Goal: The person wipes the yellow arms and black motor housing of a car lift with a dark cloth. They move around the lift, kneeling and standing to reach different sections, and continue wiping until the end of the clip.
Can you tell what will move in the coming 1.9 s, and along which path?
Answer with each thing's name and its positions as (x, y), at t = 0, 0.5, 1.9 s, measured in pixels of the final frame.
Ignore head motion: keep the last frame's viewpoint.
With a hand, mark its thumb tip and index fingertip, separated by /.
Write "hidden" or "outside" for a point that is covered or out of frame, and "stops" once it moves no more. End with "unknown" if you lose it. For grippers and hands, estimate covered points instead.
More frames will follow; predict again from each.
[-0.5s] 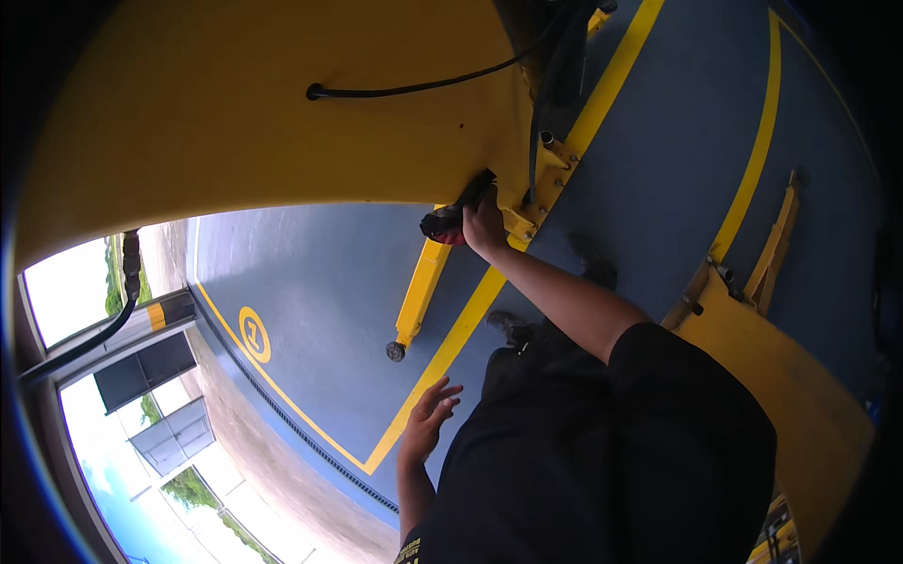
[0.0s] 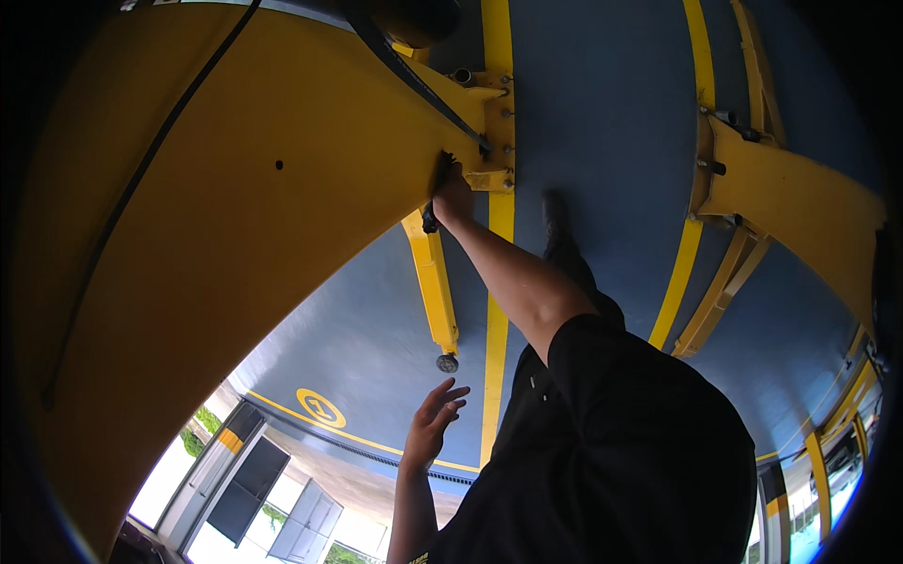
left hand: (451, 401)/(448, 379) (441, 377)/(443, 361) (374, 374)/(379, 357)

